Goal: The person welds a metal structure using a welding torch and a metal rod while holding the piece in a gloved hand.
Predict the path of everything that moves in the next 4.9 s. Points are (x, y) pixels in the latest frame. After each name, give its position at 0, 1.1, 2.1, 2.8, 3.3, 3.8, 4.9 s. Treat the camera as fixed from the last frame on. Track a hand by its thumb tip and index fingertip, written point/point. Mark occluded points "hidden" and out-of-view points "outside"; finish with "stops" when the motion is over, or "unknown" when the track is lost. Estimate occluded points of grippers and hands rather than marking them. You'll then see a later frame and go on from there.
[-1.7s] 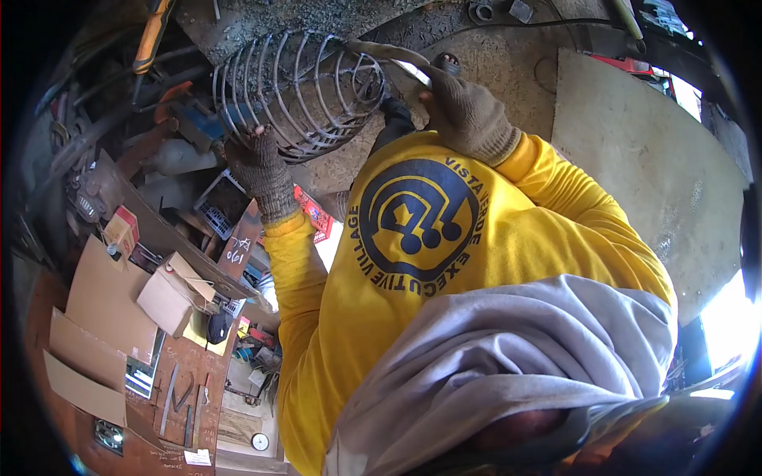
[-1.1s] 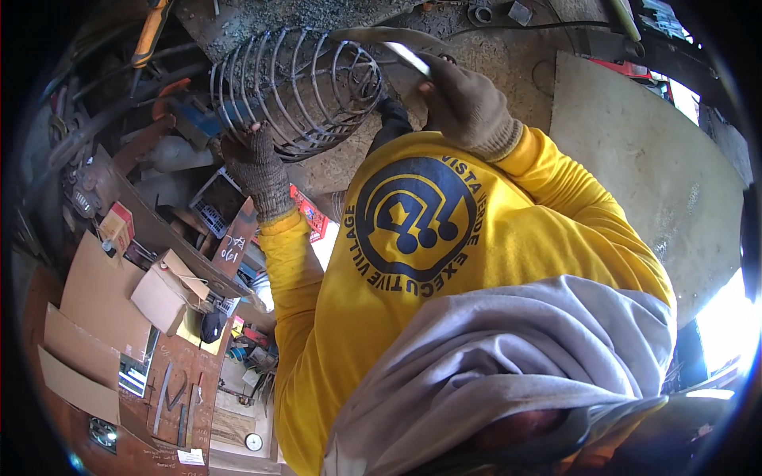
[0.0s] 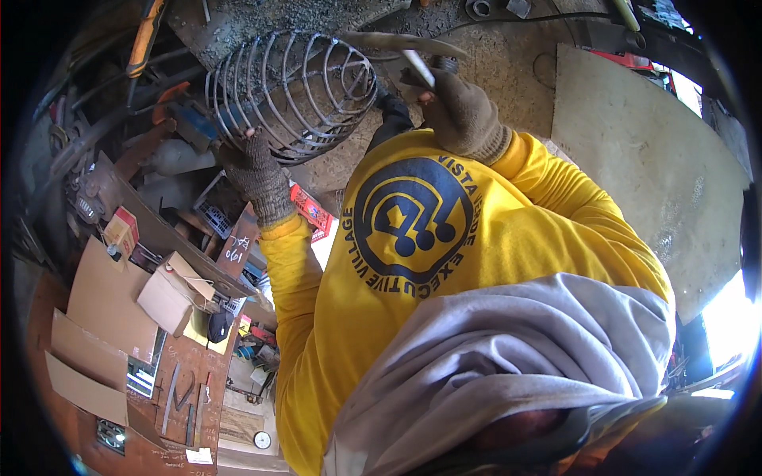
welded metal rod cage: (292, 95) (250, 114) (196, 128) (172, 167) (171, 192) (184, 172) (192, 151)
metal chipping hammer: (416, 62) hidden outside stops
left hand: (248, 132)/(235, 137) (228, 187)/(187, 165) (175, 260)/(118, 220) (142, 311)/(102, 280) (189, 353)/(106, 279) (188, 313)/(118, 250) (197, 242)/(153, 217)
right hand: (419, 99)/(422, 86) outside outside outside outside outside unknown

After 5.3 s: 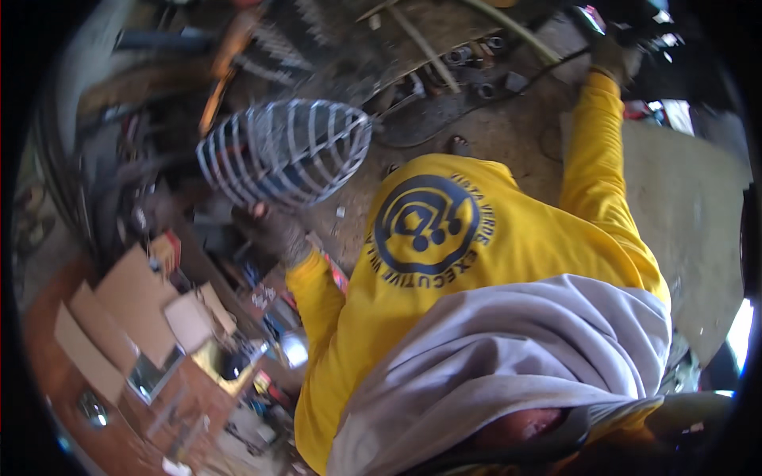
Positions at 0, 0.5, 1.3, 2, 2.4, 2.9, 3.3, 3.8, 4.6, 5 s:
welded metal rod cage: (283, 151) (289, 172) (317, 147) (335, 147) (335, 145) (337, 142) (340, 141) stops
welding electrode holder: (605, 36) (556, 53) (441, 112) (415, 113) (406, 113) (414, 108) (421, 107) (430, 105) (434, 114) (421, 121)
left hand: (260, 206)/(230, 207) (262, 221)/(243, 211) (288, 168)/(272, 162) (302, 164)/(290, 157) (304, 160)/(291, 151) (300, 160)/(293, 150) (307, 160)/(293, 152) (308, 156)/(297, 144) (300, 160)/(300, 143) (311, 163)/(301, 147)

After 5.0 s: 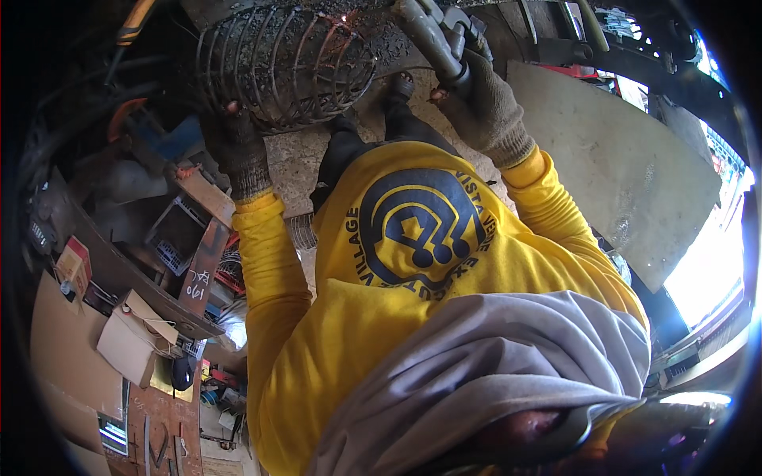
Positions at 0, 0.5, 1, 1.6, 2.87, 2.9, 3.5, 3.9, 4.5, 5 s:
welding electrode holder: (433, 43) (424, 42) (425, 43) (443, 34) (441, 28) (440, 28) (430, 35) stops
left hand: (234, 100)/(214, 78) (239, 97)/(217, 85) (235, 101)/(214, 86) (239, 98)/(219, 85) (233, 107)/(211, 95) (235, 106)/(212, 95) (227, 105)/(214, 89) (238, 94)/(225, 75) (242, 93)/(222, 77) (233, 98)/(215, 79)
right hand: (436, 95)/(458, 52) (425, 95)/(449, 48) (429, 98)/(452, 47) (433, 85)/(460, 42) (436, 80)/(447, 34) (436, 83)/(448, 34) (433, 91)/(454, 43) (434, 90)/(453, 40) (437, 87)/(453, 33) (442, 88)/(459, 37)

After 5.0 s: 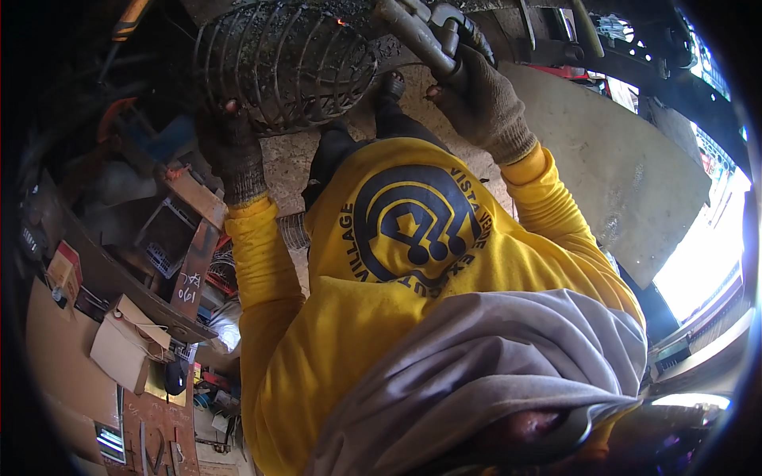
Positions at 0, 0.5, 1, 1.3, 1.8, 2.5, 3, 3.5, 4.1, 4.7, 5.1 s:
welding electrode holder: (423, 42) (426, 40) (430, 39) (426, 41) (422, 42) (424, 41) (471, 34) (427, 42) (428, 47) (431, 39) (453, 36)
left hand: (223, 104)/(205, 84) (216, 105)/(208, 82) (217, 102)/(213, 80) (226, 102)/(214, 82) (218, 102)/(202, 86) (219, 102)/(209, 86) (229, 104)/(210, 93) (220, 103)/(203, 84) (213, 112)/(217, 84) (234, 107)/(218, 95) (234, 104)/(223, 93)
right hand: (434, 96)/(452, 45) (438, 86)/(461, 38) (435, 93)/(456, 44) (429, 97)/(451, 47) (430, 92)/(443, 49) (430, 89)/(433, 49) (453, 84)/(473, 43) (441, 94)/(451, 49) (435, 97)/(441, 55) (435, 99)/(440, 55) (444, 87)/(467, 37)

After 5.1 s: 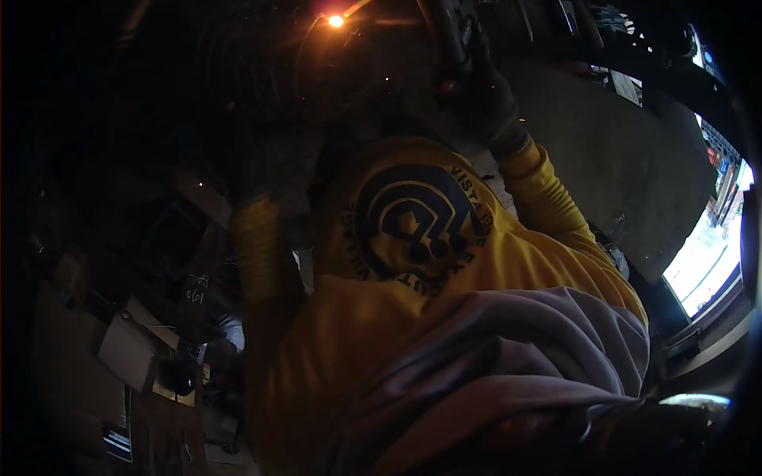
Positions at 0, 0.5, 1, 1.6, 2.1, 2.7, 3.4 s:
welded metal rod cage: (283, 67) (289, 67) (269, 72) (293, 78) (295, 79) (295, 82) (292, 85)
welding electrode holder: (448, 33) (437, 35) (460, 41) (420, 43) (399, 44) stops
left hand: (235, 110)/(223, 100) (207, 118)/(205, 86) (229, 117)/(203, 103) (227, 97)/(219, 90) (244, 86)/(224, 87) (246, 89)/(227, 92) (242, 95)/(230, 111)
right hand: (442, 85)/(462, 33) (431, 92)/(450, 44) (450, 89)/(459, 47) (423, 100)/(441, 50) (412, 99)/(428, 49) (412, 98)/(422, 50) (407, 92)/(414, 49)

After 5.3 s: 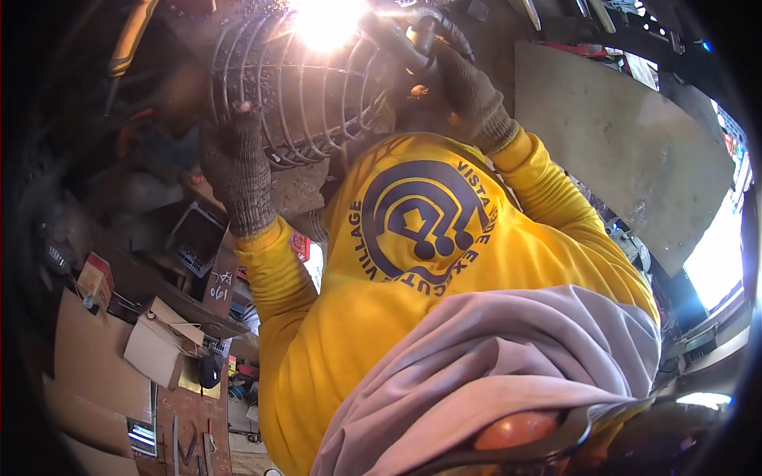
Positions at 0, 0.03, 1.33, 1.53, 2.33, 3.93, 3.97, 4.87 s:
welding electrode holder: (400, 42) (411, 48) (425, 41) (420, 44) (411, 48) (427, 42) (426, 42) (457, 40)
left hand: (247, 117)/(223, 113) (248, 114)/(225, 109) (276, 113)/(245, 125) (276, 112)/(247, 120) (275, 109)/(240, 106) (262, 110)/(237, 87) (261, 109)/(237, 87) (259, 133)/(233, 124)
right hand: (416, 92)/(418, 54) (416, 91)/(419, 52) (429, 103)/(445, 53) (427, 102)/(442, 54) (425, 104)/(436, 52) (435, 89)/(445, 42) (432, 92)/(441, 43) (448, 83)/(457, 49)

